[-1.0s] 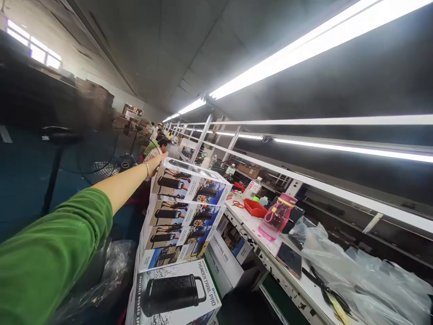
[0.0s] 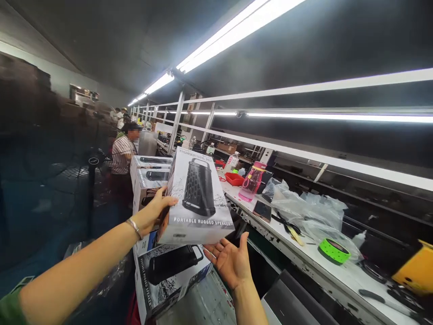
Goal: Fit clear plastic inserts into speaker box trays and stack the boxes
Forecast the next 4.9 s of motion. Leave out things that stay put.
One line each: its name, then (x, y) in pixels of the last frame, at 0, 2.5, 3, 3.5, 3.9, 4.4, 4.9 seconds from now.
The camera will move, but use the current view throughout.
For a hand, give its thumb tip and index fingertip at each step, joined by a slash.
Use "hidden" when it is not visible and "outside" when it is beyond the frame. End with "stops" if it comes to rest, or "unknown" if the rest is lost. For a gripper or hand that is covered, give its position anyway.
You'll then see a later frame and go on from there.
printed speaker box lid: (196, 197) hidden outside (217, 317) outside stops
right hand: (245, 233)/(216, 236) outside outside outside unknown

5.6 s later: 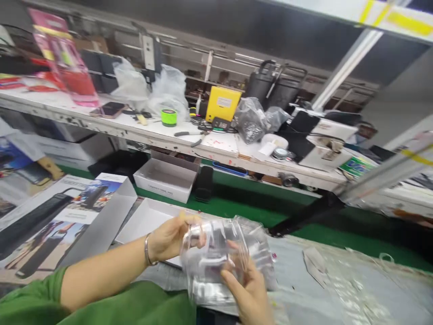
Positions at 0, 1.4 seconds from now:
printed speaker box lid: (78, 226) (81, 243)
white speaker box tray: (152, 226) (172, 181)
clear plastic insert: (213, 260) (170, 176)
left hand: (195, 228)/(200, 238) (76, 234)/(67, 214)
right hand: (223, 272)/(228, 245) (192, 193)/(197, 184)

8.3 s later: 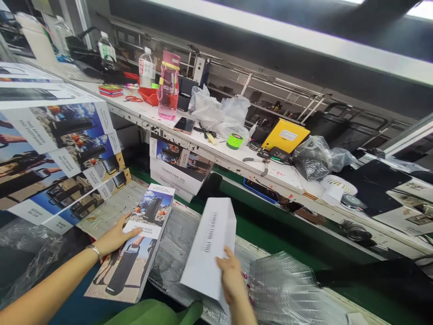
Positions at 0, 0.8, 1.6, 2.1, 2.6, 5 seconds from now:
printed speaker box lid: (134, 242) (152, 219) (137, 230) (137, 230) (137, 230) hidden
white speaker box tray: (211, 251) (208, 252) (220, 250) (220, 250) (211, 258) (252, 217)
clear plastic insert: hidden hidden (312, 306) (249, 267) (211, 260) (252, 216)
left hand: (141, 224)/(131, 212) (182, 219)/(175, 197) outside (249, 261)/(240, 250) (182, 233)/(184, 213) unknown
right hand: (214, 255)/(216, 244) (244, 292)/(238, 282) outside (257, 280)/(254, 265) (215, 289)/(209, 290) (264, 238)/(257, 229)

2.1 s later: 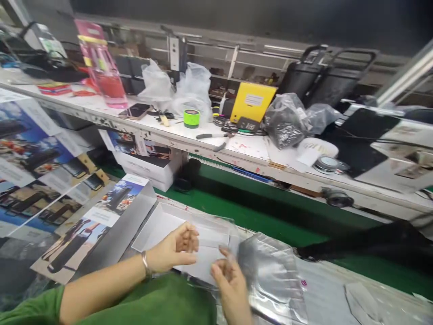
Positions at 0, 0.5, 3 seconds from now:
white speaker box tray: (183, 242) (186, 247) (231, 199)
clear plastic insert: (206, 253) (186, 248) (231, 198)
left hand: (194, 247)/(194, 236) (154, 226)/(156, 206) unknown
right hand: (216, 265)/(222, 249) (191, 276)/(187, 277) (244, 220)/(237, 211)

